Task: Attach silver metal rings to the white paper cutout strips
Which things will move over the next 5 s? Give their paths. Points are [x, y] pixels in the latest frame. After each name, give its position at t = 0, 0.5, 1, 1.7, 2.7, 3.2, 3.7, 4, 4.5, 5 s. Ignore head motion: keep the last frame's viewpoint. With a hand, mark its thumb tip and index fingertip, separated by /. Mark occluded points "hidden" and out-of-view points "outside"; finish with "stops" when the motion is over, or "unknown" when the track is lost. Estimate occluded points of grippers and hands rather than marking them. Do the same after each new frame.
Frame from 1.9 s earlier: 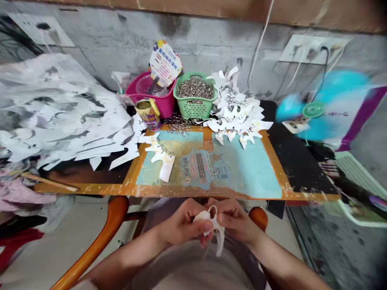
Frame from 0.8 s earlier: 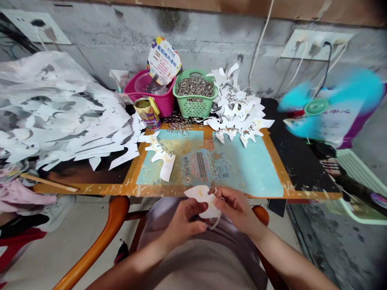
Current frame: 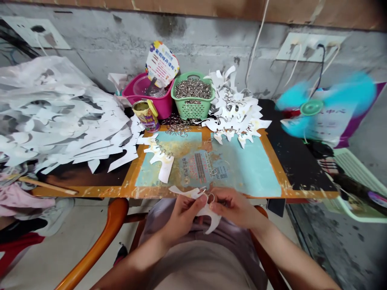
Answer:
white paper cutout strip with rings: [204, 207] [207, 216] [188, 208] [197, 202] [205, 195] stops
left hand: [209, 197]/[205, 210] [203, 202]/[207, 217] [169, 205]/[204, 203] [208, 208]/[197, 199] [198, 189]/[208, 201] [212, 193]/[206, 195] [216, 199]/[211, 194] [215, 199]/[211, 196] [216, 202]/[209, 192] [210, 190]/[208, 193]
right hand: [212, 207]/[216, 215] [219, 214]/[217, 224] [212, 207]/[213, 216] [210, 207]/[217, 217] [213, 201]/[213, 210] [219, 198]/[216, 197] [221, 194]/[216, 193] [221, 196]/[215, 196] [214, 193]/[216, 192] [227, 189]/[222, 172]

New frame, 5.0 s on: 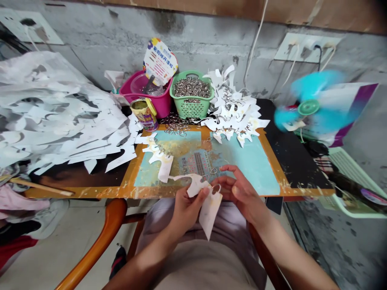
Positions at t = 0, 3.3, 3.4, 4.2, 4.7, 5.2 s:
white paper cutout strip with rings: [204, 193] [210, 126] stops
white paper cutout strip with rings: [158, 153] [204, 149] [202, 152] [200, 155] [195, 152] [192, 152]
left hand: [211, 189]/[209, 192] [193, 161]/[198, 155] [198, 162]/[204, 161] [200, 163]/[203, 167] [196, 175]/[207, 167] [198, 179]/[205, 173]
right hand: [228, 188]/[223, 171] [217, 171]/[211, 164] [217, 171]/[211, 166] [218, 174]/[210, 167] [220, 168]/[216, 169] [222, 161]/[219, 156]

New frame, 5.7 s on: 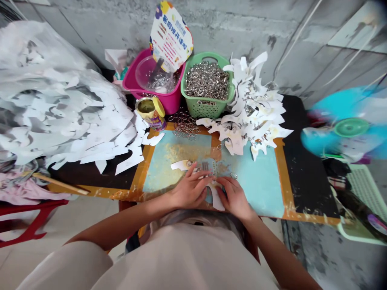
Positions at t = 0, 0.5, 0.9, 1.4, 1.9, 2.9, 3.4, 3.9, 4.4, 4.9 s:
white paper cutout strip with rings: [203, 177] [202, 176] [202, 175] [203, 175] [203, 177] [208, 183] [227, 225] [222, 216] [211, 194] [199, 181]
left hand: [203, 187]/[214, 178] [211, 182]/[212, 181] [212, 180]/[212, 183] [214, 179]/[212, 182] [212, 180]/[212, 184] [210, 191]/[207, 170] [233, 228]/[218, 225] [223, 213]/[212, 215] [200, 210]/[190, 169] [202, 184]/[191, 196]
right hand: [220, 189]/[216, 182] [220, 186]/[218, 177] [217, 184]/[216, 184] [218, 181]/[217, 181] [220, 182]/[217, 182] [219, 186]/[223, 187] [233, 209]/[235, 218] [230, 208]/[224, 205] [224, 188]/[219, 188] [234, 184]/[220, 177]

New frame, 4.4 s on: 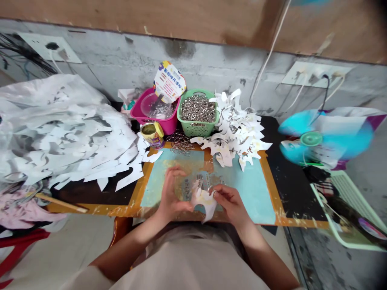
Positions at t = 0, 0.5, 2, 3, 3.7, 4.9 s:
white paper cutout strip with rings: [204, 199] [193, 189] [200, 195] [202, 194] [206, 197] [206, 199]
left hand: [194, 210]/[185, 178] [196, 190]/[187, 203] [205, 191]/[206, 194] [204, 196]/[209, 195] [202, 190]/[202, 192] [198, 205]/[206, 199]
right hand: [214, 193]/[211, 194] [223, 188]/[212, 185] [211, 193]/[210, 194] [216, 200]/[211, 189] [214, 200]/[211, 187] [211, 205]/[207, 203]

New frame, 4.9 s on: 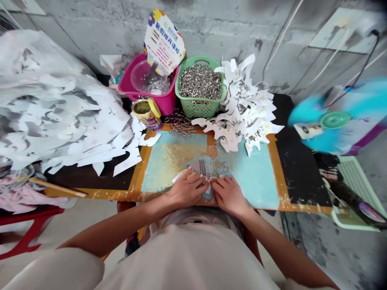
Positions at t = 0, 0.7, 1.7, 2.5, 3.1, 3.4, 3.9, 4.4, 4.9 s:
white paper cutout strip with rings: [208, 184] [201, 184] [199, 180] [197, 181] [197, 181] [197, 181] [207, 190] [210, 182] [212, 184]
left hand: [200, 190]/[208, 184] [194, 196]/[204, 189] [190, 176]/[190, 178] [185, 184]/[193, 176] [186, 187]/[195, 178] [186, 192]/[196, 184] [191, 203]/[202, 199] [198, 192]/[199, 181] [199, 194]/[203, 189]
right hand: [214, 190]/[210, 188] [206, 186]/[198, 176] [205, 186]/[198, 174] [205, 187]/[201, 181] [202, 189]/[197, 181] [203, 192]/[198, 185] [217, 190]/[213, 184] [203, 190]/[199, 189] [209, 195]/[204, 193]

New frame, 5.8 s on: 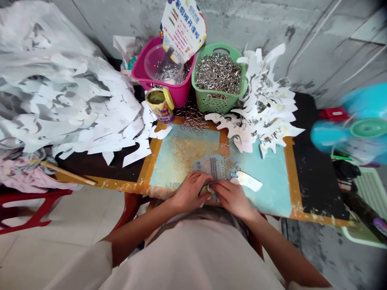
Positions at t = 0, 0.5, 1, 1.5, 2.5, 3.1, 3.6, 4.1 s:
white paper cutout strip with rings: [223, 184] [226, 178] [221, 177] [219, 180] [214, 191] [220, 188] [223, 183] [225, 184]
left hand: [210, 194]/[212, 182] [217, 189]/[215, 188] [212, 185]/[210, 191] [214, 186]/[210, 191] [215, 192]/[211, 184] [209, 187]/[207, 173] [211, 186]/[216, 184] [202, 191]/[210, 193]
right hand: [218, 191]/[210, 190] [225, 193]/[223, 192] [220, 197]/[218, 199] [221, 189]/[223, 195] [217, 186]/[218, 193] [223, 184]/[217, 176] [221, 191]/[217, 178] [222, 196]/[212, 187]

